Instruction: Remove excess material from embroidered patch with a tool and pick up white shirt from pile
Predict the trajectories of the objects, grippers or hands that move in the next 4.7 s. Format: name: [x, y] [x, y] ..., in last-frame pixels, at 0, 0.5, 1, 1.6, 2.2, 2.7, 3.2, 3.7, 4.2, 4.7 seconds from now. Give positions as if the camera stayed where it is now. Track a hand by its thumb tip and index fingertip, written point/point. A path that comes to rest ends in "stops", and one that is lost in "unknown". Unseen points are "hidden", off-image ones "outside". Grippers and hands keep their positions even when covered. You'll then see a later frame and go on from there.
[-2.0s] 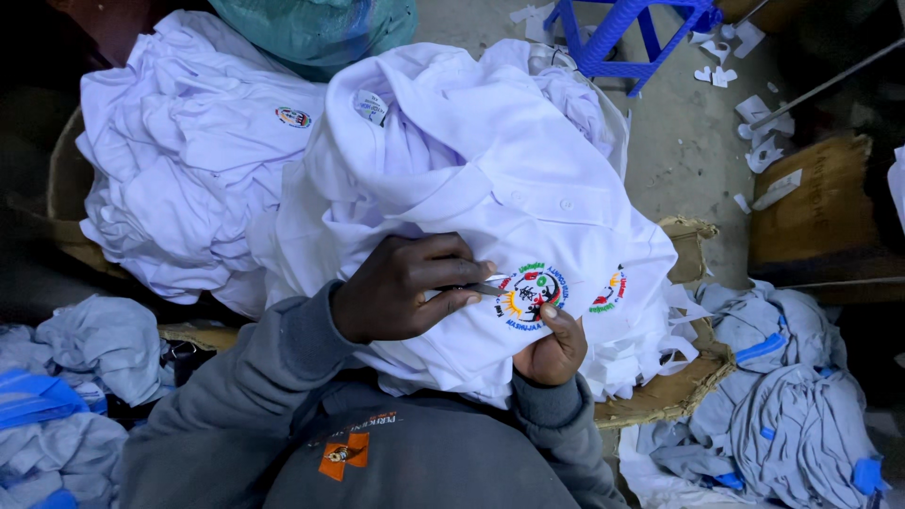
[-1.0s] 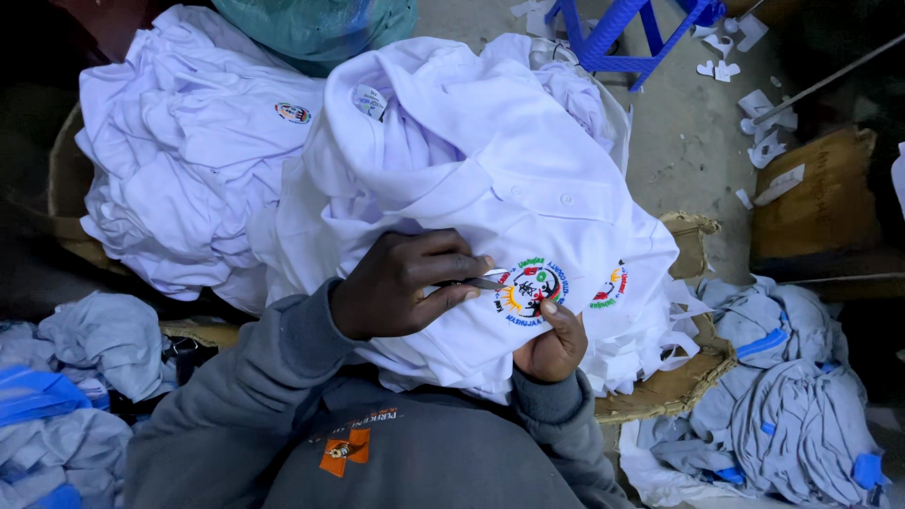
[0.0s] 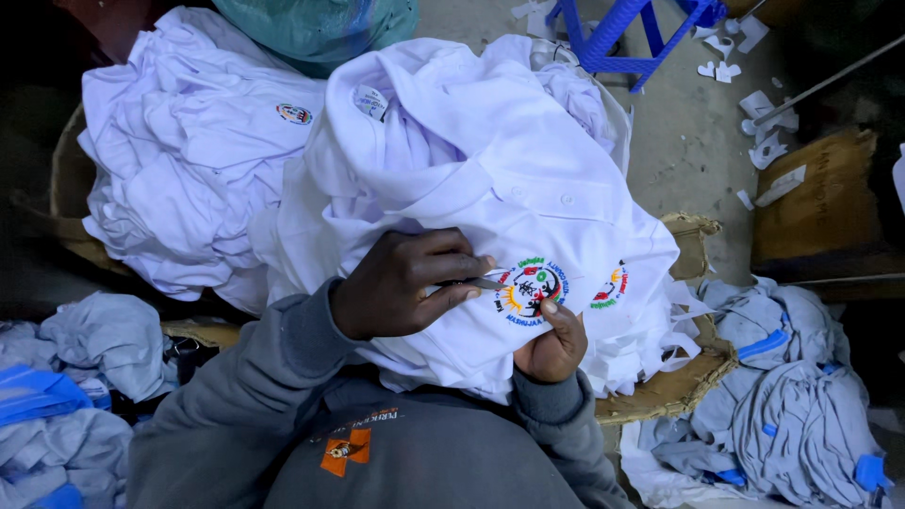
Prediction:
small metal thread snips: [481, 281] [480, 283] [485, 281] [481, 280] [488, 282] [485, 277] [491, 275] [485, 271] [458, 180] [507, 293]
left hand: [479, 286]/[487, 278] [477, 289]/[489, 276] [483, 287]/[494, 277] [482, 285]/[487, 277] [487, 286]/[493, 276] [482, 281]/[483, 280] [486, 277]/[491, 275] [483, 282]/[492, 260] [465, 208]/[485, 165] [520, 301]/[524, 246]
right hand: [542, 305]/[552, 256] [544, 306]/[554, 257] [541, 305]/[548, 252] [544, 304]/[548, 253] [542, 304]/[551, 248] [542, 307]/[547, 256] [544, 303]/[562, 248] [545, 304]/[562, 251] [517, 311]/[549, 251] [558, 290]/[575, 246]

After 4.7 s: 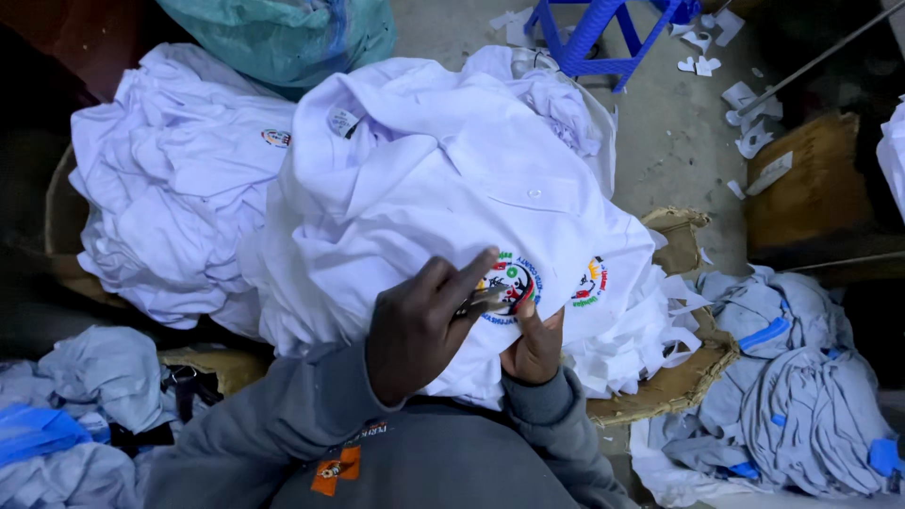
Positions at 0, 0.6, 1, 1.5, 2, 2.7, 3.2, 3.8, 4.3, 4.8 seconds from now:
small metal thread snips: [478, 300] [476, 278] [479, 282] [480, 285] [474, 279] [486, 280] [461, 247] [472, 262] [480, 253] [475, 248]
left hand: [492, 307]/[491, 252] [481, 286]/[491, 253] [481, 290]/[493, 261] [482, 295]/[499, 266] [477, 289]/[494, 266] [481, 286]/[497, 256] [470, 262]/[493, 256] stops
right hand: [532, 292]/[546, 247] [552, 281]/[540, 249] [549, 284]/[538, 250] [546, 287]/[540, 248] [544, 286]/[542, 247] [545, 286]/[543, 249] [544, 283]/[544, 246] [544, 283]/[540, 250] [538, 278]/[537, 250] [538, 276]/[538, 249]

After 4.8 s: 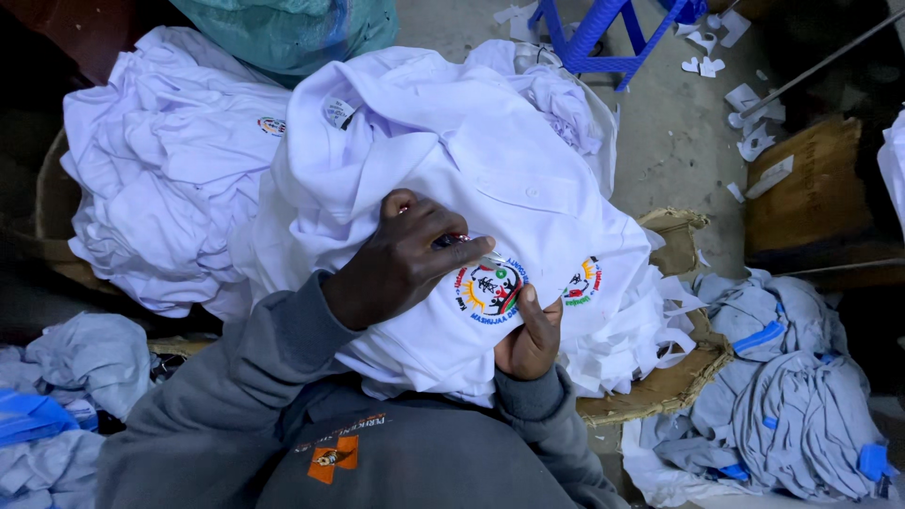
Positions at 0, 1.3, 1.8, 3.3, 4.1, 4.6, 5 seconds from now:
small metal thread snips: [470, 246] [470, 239] [467, 248] [445, 300] [450, 299] stops
white polo shirt with embroidered patch: [450, 198] [449, 195] [449, 197] [440, 213] stops
left hand: [465, 257]/[487, 248] [468, 255]/[495, 246] [466, 257]/[493, 249] [442, 308]/[453, 278] stops
right hand: [532, 276]/[533, 248] [526, 277]/[532, 246] [526, 279]/[534, 246] [509, 293]/[529, 247] [517, 300]/[533, 256] [510, 297]/[532, 251] [509, 297]/[530, 248]

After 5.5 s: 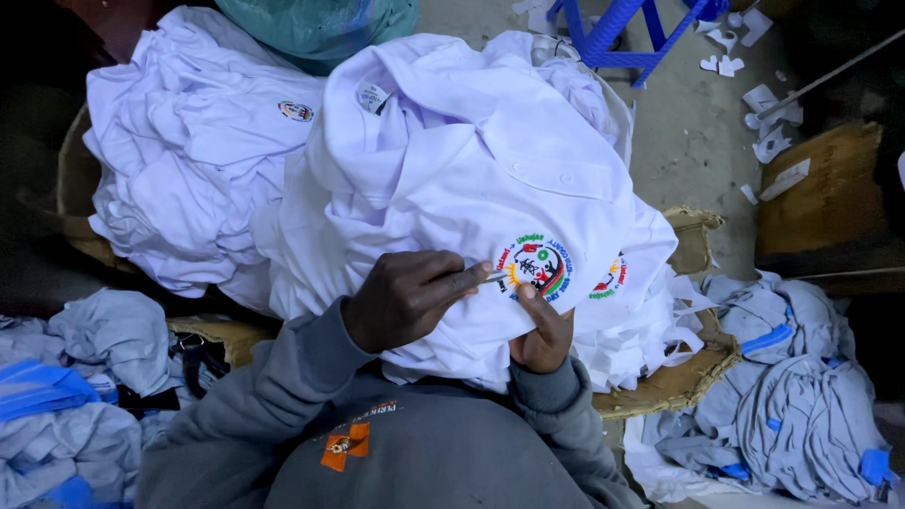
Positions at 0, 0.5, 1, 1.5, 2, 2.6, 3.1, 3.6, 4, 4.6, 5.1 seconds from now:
small metal thread snips: [485, 279] [481, 274] [482, 280] [489, 261] [493, 276] [492, 268] [519, 318] [517, 304] [525, 309] [527, 304] [526, 299]
left hand: [473, 287]/[491, 268] [472, 287]/[488, 263] [472, 289]/[488, 264] [486, 275]/[496, 247] [491, 286]/[503, 254] [485, 271]/[506, 252] [514, 326]/[528, 293] [506, 308]/[525, 291] [518, 317]/[534, 289] [520, 308]/[537, 290] [516, 307]/[532, 298]
right hand: [526, 288]/[547, 241] [531, 295]/[550, 248] [530, 295]/[552, 247] [517, 292]/[543, 244] [517, 290]/[547, 246] [520, 291]/[546, 246] [600, 290]/[560, 249] [604, 278]/[555, 242] [604, 281]/[557, 245] [600, 279]/[555, 246] [595, 278]/[551, 248]

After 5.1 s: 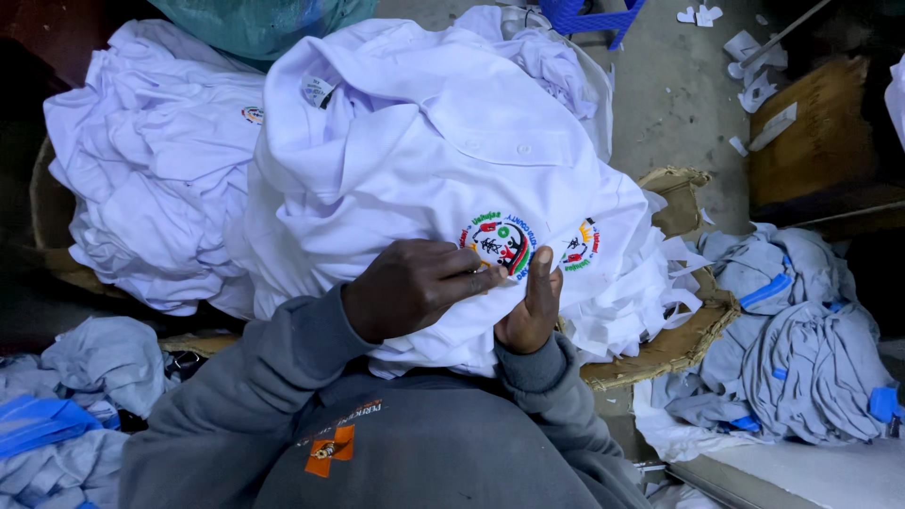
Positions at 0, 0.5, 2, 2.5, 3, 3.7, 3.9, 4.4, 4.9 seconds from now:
small metal thread snips: [492, 280] [498, 278] [504, 269] [507, 263] [507, 265] [512, 255] stops
left hand: [483, 289]/[498, 279] [484, 287]/[498, 274] [483, 277]/[507, 266] [505, 273]/[515, 242] [501, 271]/[513, 247] stops
right hand: [563, 250]/[515, 225] [561, 252]/[515, 229] [552, 255]/[522, 233] [544, 232]/[526, 211] stops

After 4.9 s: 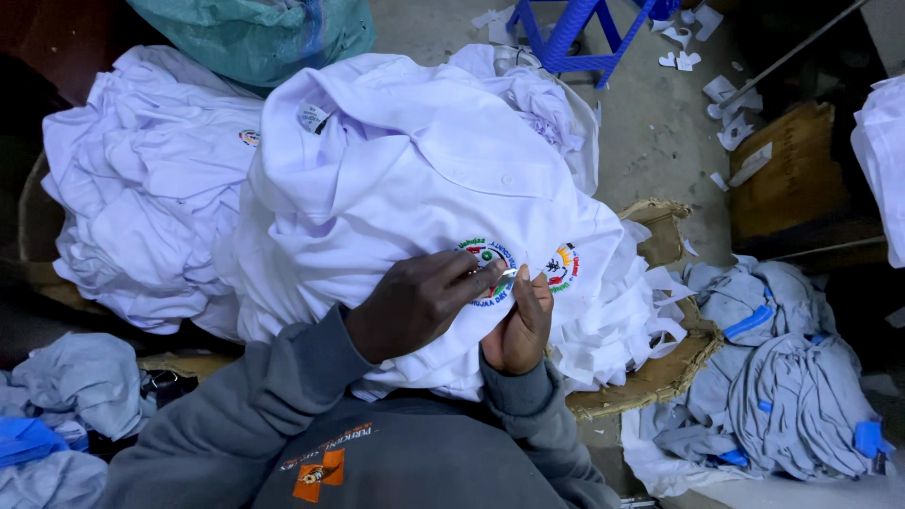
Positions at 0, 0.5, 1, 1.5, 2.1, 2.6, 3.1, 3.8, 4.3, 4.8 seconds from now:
small metal thread snips: [495, 274] [496, 269] [461, 263] hidden hidden hidden [405, 270] hidden hidden hidden
white polo shirt with embroidered patch: [417, 212] [418, 210] [419, 212] [433, 222] [424, 218] [423, 220] [545, 214] [480, 227] stops
white polo shirt with embroidered patch: [198, 153] [198, 153] [198, 153] [198, 153] [198, 153] [198, 153] [198, 153] [205, 168] [139, 69] [355, 231]
left hand: [480, 292]/[497, 274] [475, 283]/[499, 264] [484, 301]/[492, 263] [405, 229]/[436, 194] [455, 355]/[510, 348] [445, 391]/[499, 386] [401, 257]/[421, 226] [261, 175]/[260, 158] [199, 10]/outside [496, 363]/[516, 342]
right hand: [525, 261]/[510, 246] [524, 265]/[510, 252] [538, 273]/[525, 257] [532, 271]/[521, 235] [552, 266]/[533, 228] [551, 269]/[536, 230] [646, 268]/[656, 237] [436, 253]/[429, 189] [419, 237]/[405, 186] [442, 203]/[421, 203]

